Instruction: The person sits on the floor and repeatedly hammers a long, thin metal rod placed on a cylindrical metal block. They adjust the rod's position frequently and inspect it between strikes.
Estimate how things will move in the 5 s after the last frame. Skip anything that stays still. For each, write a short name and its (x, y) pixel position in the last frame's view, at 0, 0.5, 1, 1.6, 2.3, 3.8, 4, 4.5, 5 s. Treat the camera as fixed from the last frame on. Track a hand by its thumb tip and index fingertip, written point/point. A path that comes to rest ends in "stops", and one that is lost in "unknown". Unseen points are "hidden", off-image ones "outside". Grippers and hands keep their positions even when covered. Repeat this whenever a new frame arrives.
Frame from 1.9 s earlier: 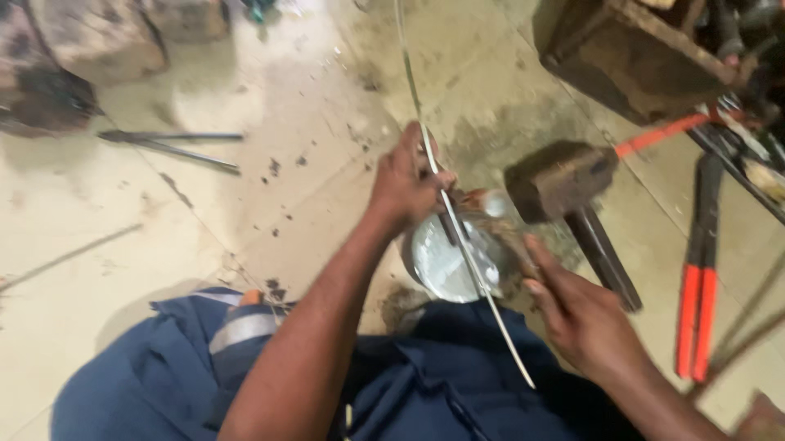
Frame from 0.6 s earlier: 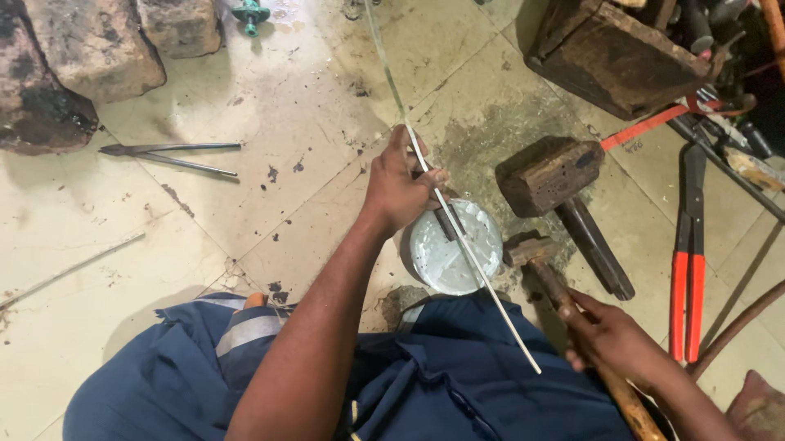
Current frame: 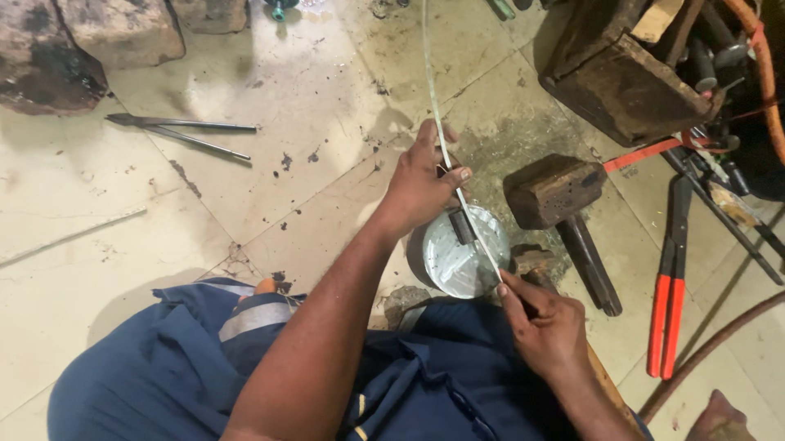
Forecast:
long thin silver metal rod: (439, 129) (441, 127) (444, 133) (451, 141) (449, 150) (445, 148) (442, 157) (440, 157) (432, 136)
small hammer with wooden handle: (586, 349) (586, 349) (586, 349) (576, 330) (697, 293) (536, 267) (668, 303) (523, 272) (565, 339)
left hand: (463, 173)/(450, 142) (466, 172)/(451, 149) (466, 174)/(438, 126) (468, 174)/(450, 119) (462, 172)/(448, 134) (461, 179)/(437, 117) (454, 179)/(442, 138) (454, 178)/(440, 124) (452, 169)/(436, 132)
right hand: (505, 288)/(507, 271) (501, 275)/(503, 258) (488, 278)/(491, 262) (560, 326)/(574, 284) (572, 338)/(580, 288) (541, 309)/(549, 267) (558, 309)/(565, 262) (520, 288)/(526, 243) (561, 311)/(541, 312)

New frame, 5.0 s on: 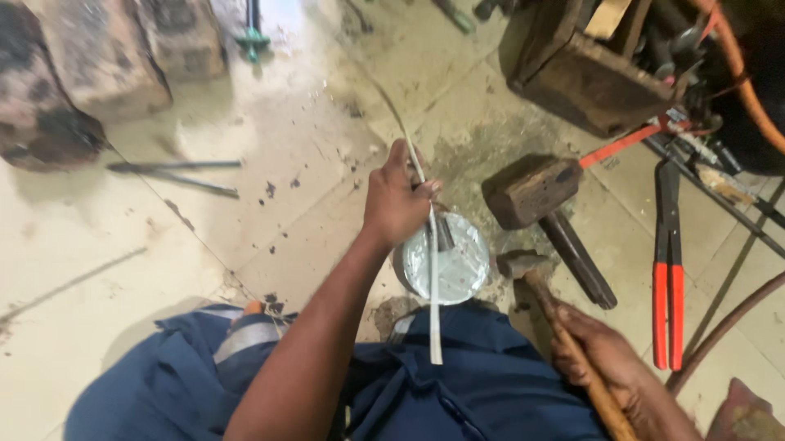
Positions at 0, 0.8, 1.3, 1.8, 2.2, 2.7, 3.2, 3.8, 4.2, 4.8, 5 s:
long thin silver metal rod: (411, 149) (345, 244) (579, 274) (506, 308) (490, 304) (479, 313) (433, 273) (357, 245) (199, 342) (146, 355) (151, 347)
small hammer with wooden handle: (567, 337) (574, 356) stops
left hand: (435, 179)/(414, 145) (454, 418)/(429, 320) outside/(604, 315) (529, 402)/(535, 298) (511, 418)/(522, 316) (491, 408)/(503, 319) (481, 386)/(446, 271) (321, 181)/(340, 180) (34, 240)/(95, 206) (15, 294)/(52, 290) (12, 304)/(45, 294)
right hand: (563, 309)/(544, 312) (461, 413)/(459, 383) outside/(522, 415) outside/(552, 431) outside/(561, 419) outside/(563, 438) outside (465, 388)/(456, 343) outside/(404, 426) (409, 412)/(413, 402) (421, 418)/(423, 408)

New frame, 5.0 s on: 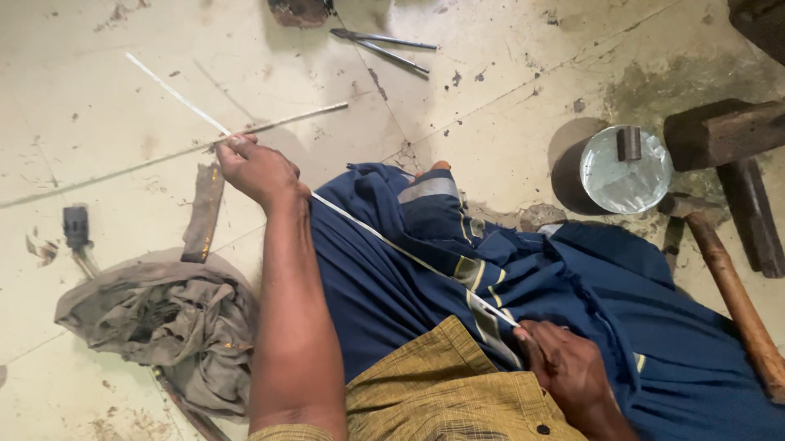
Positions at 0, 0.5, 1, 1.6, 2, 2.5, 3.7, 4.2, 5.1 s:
long thin silver metal rod: (319, 198) (332, 149) (578, 81) (676, 76) (619, 72) (599, 78) (537, 145) (528, 165) (517, 346)
left hand: (231, 137)/(251, 137) (223, 131)/(235, 133) (593, 119)/(596, 83) (689, 139)/(688, 86) (625, 117)/(624, 86) (609, 104)/(602, 89) (509, 130)/(500, 131) (559, 192)/(558, 189) (500, 348)/(498, 346)
right hand: (520, 336)/(526, 327) (531, 326)/(528, 312) (607, 266)/(581, 272) (659, 251)/(640, 245) (617, 232)/(626, 210) (618, 222)/(629, 208) (669, 224)/(674, 218) (649, 264)/(634, 238) (545, 365)/(549, 362)

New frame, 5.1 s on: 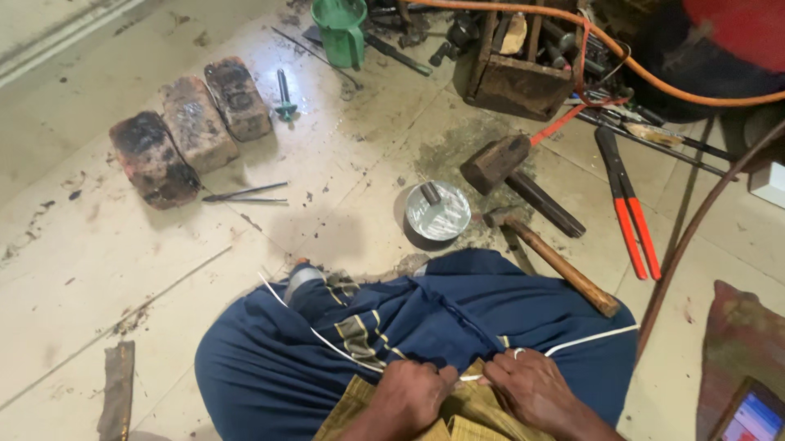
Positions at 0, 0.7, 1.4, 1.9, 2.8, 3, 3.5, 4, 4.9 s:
long thin silver metal rod: (460, 379) (465, 380) (463, 380) (478, 402) (474, 396) (481, 391) (480, 380) (517, 385) (542, 397)
left hand: (445, 387)/(443, 387) (455, 386)/(445, 382) (439, 396)/(429, 391) (437, 399)/(432, 396) (423, 400)/(422, 398) (427, 391)/(423, 393) (430, 389)/(425, 387) (404, 369)/(410, 367) (390, 404)/(388, 385)
right hand: (491, 385)/(492, 379) (509, 385)/(502, 374) (535, 386)/(523, 366) (474, 415)/(459, 392) (480, 407)/(484, 398) (489, 397)/(497, 396) (491, 389)/(489, 376) (478, 388)/(477, 376) (470, 394)/(460, 384)

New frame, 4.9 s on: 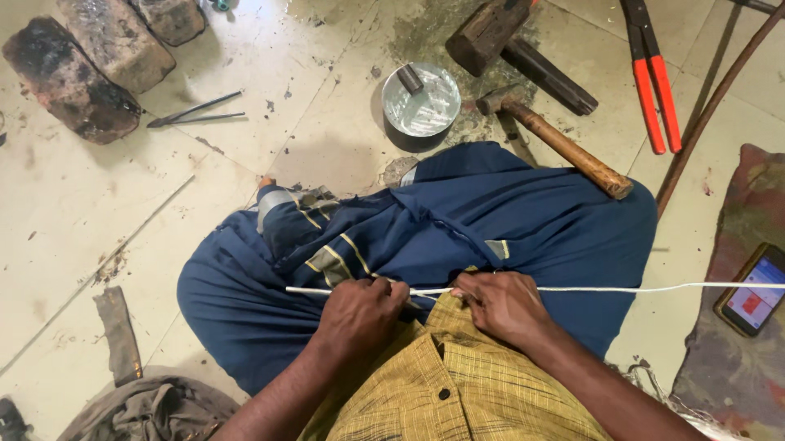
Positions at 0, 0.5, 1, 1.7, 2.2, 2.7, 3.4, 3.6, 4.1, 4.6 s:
long thin silver metal rod: (546, 289) (548, 283) (548, 280) (538, 277) (554, 277) (559, 278) (260, 176) (274, 145) (325, 102) (328, 144)
left hand: (395, 313)/(391, 296) (393, 289)/(393, 282) (379, 295)/(374, 289) (354, 293)/(352, 284) (382, 310)/(374, 298) (376, 306)/(367, 301) (56, 155)/(14, 129) (252, 152)/(264, 133) (340, 104)/(328, 95) (351, 131)/(339, 136)
right hand: (474, 293)/(463, 287) (450, 299)/(437, 281) (432, 290)/(439, 282) (416, 294)/(407, 269) (413, 293)/(397, 279) (400, 299)/(384, 282) (539, 286)/(525, 297) (504, 267)/(491, 282) (521, 242)/(508, 258) (550, 154)/(556, 129)

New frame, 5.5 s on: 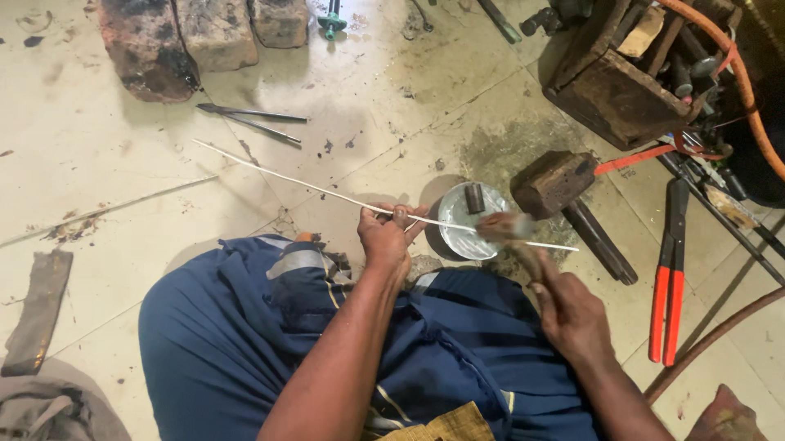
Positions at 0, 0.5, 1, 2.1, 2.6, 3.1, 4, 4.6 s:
long thin silver metal rod: (380, 209) (384, 208) (389, 209) (372, 216) (371, 216) (369, 215) (356, 211) (357, 206)
small hammer with wooden handle: (549, 284) (556, 291) (541, 292) (570, 275) (550, 275) (529, 280) (549, 285) (552, 288)
left hand: (404, 207)/(390, 205) (402, 204)/(377, 193) (375, 192)/(351, 191) (375, 203)/(355, 206) (377, 205)/(356, 207) (375, 202)/(354, 206) (370, 201)/(351, 202) (358, 195)/(343, 199)
right hand: (532, 285)/(537, 249) (545, 291)/(551, 256) (533, 295)/(530, 259) (558, 274)/(567, 238) (544, 282)/(538, 245) (526, 287)/(516, 249) (539, 287)/(540, 255) (538, 287)/(538, 254)

